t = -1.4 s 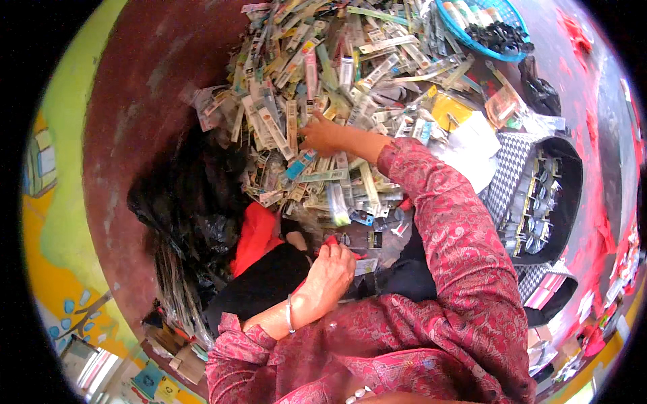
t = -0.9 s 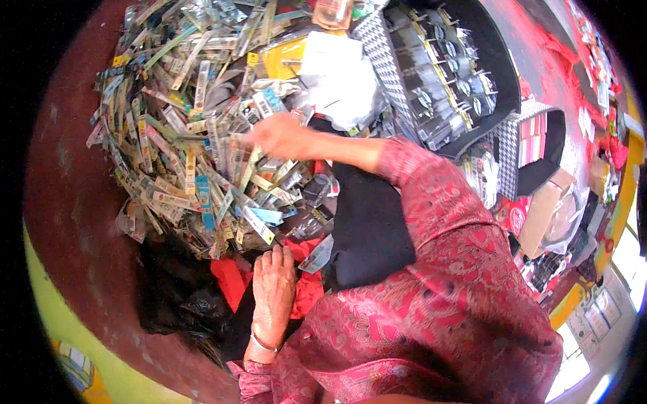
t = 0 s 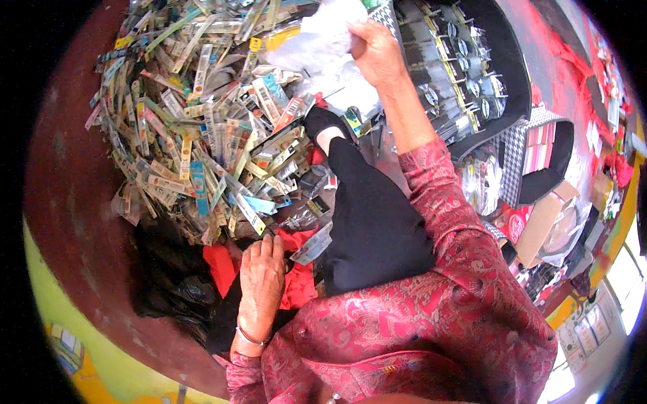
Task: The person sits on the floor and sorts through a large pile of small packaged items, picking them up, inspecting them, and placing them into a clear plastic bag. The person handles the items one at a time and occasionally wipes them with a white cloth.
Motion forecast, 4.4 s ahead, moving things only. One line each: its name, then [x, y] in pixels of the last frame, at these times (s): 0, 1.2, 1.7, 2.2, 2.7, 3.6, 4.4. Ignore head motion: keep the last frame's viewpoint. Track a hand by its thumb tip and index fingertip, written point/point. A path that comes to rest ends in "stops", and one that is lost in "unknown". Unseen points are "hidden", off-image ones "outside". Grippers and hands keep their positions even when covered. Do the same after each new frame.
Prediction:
clear plastic bag: [326, 50] [182, 266] [186, 285] [219, 283] [207, 290] [199, 296] [214, 304]
left hand: [279, 259]/[276, 237] [148, 290]/[158, 294] [127, 305]/[124, 276] [192, 298]/[171, 295] [158, 293]/[169, 293] [146, 308]/[162, 294] [159, 308]/[171, 293]
right hand: [346, 25]/[341, 31] [142, 277]/[128, 259] [156, 310]/[157, 307] [182, 286]/[188, 286] [127, 263]/[135, 251] [138, 307]/[151, 289] [133, 323]/[143, 303]

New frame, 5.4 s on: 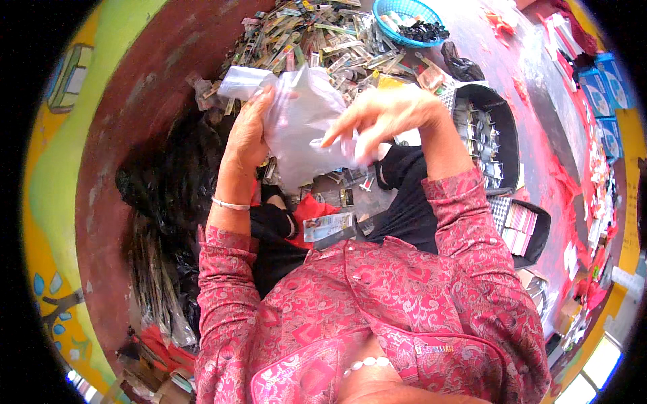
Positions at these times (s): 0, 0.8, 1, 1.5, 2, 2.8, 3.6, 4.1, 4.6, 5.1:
clear plastic bag: [303, 123] [288, 121] [300, 126] [315, 132] [322, 108] [285, 90] [303, 81] [303, 64] [338, 93] [331, 94]
left hand: [270, 90]/[289, 94] [269, 88]/[277, 89] [257, 84]/[265, 87] [278, 89]/[289, 105] [306, 101]/[311, 113] [236, 89]/[243, 82] [268, 102]/[252, 79] [250, 87]/[251, 70] [288, 103]/[286, 90] [263, 79]/[264, 79]
right hand: [352, 139]/[341, 132] [303, 99]/[299, 99] [296, 94]/[294, 104] [308, 85]/[323, 86] [304, 79]/[312, 95] [334, 79]/[345, 74] [353, 58]/[341, 39] [371, 44]/[364, 25] [373, 49]/[377, 34] [357, 49]/[367, 55]

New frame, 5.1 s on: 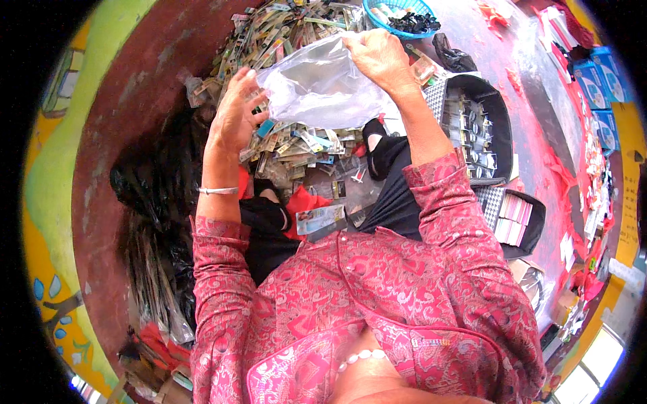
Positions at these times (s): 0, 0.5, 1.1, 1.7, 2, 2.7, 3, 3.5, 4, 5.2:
clear plastic bag: [318, 86] [315, 71] [317, 72] [336, 64] [389, 58] [406, 111] [406, 111] [407, 106] [399, 111] [401, 97]
grayish-white wiping cloth: hidden hidden hidden hidden hidden [368, 60] [368, 60] [368, 60] [368, 60] [375, 47]
left hand: [251, 73]/[253, 73] [272, 89]/[256, 65] [276, 70]/[244, 54] [284, 74]/[270, 72] [349, 48]/[333, 51] [401, 144]/[395, 146] [404, 143]/[395, 147] [405, 143]/[408, 152] [403, 151]/[403, 161] [285, 100]/[292, 98]
right hand: [344, 41]/[355, 47] [346, 35]/[358, 43] [330, 40]/[333, 38] [361, 40]/[364, 35] [443, 33]/[442, 36] [419, 90]/[418, 92] [419, 97]/[412, 85] [423, 124]/[422, 121] [409, 142]/[414, 131] [384, 37]/[381, 41]

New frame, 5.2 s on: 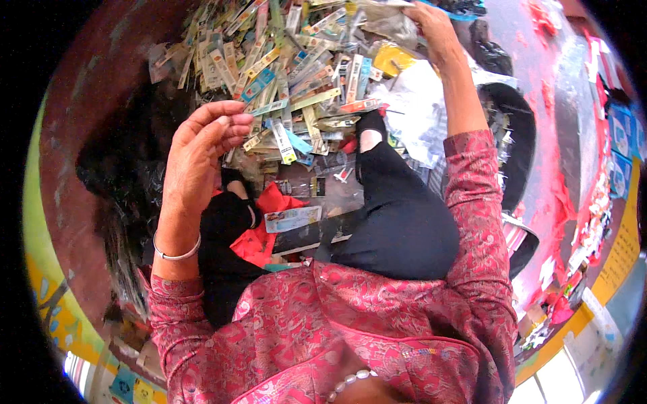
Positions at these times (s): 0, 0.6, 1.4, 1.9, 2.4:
grayish-white wiping cloth: [391, 23] [405, 46] [230, 118] [345, 57] hidden
left hand: [229, 117]/[242, 108] [230, 123]/[249, 126] [230, 108]/[251, 96] [179, 104]/[203, 92] [126, 114]/[136, 98]
right hand: [408, 10]/[402, 16] [415, 19]/[408, 20] [241, 109]/[242, 97] [349, 25]/[344, 37] [274, 108]/[276, 99]

